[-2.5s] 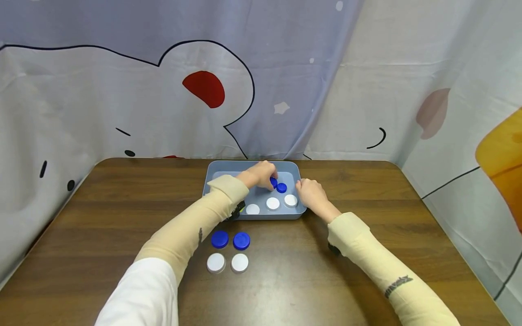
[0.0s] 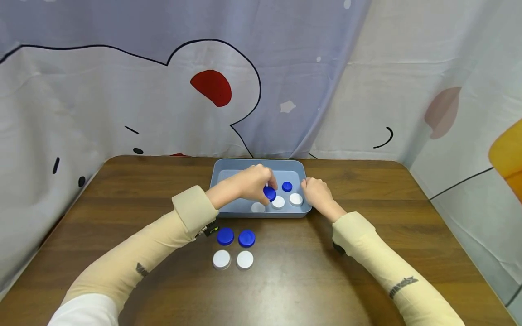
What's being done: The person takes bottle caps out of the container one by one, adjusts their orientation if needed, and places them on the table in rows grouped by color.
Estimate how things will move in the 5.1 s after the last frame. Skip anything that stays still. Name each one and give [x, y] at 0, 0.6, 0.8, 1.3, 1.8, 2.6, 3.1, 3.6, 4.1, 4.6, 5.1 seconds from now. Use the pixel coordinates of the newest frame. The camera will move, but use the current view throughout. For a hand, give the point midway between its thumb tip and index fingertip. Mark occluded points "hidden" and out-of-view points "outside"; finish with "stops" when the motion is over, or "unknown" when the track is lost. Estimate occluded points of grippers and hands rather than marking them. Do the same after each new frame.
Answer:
large blue bottle cap: [269, 194] [273, 222] [272, 230] [270, 241] stops
left hand: [270, 195] [272, 224] [271, 232] [269, 242] [268, 242] [268, 241] [275, 226] [270, 204] [265, 200] [265, 204] [261, 205]

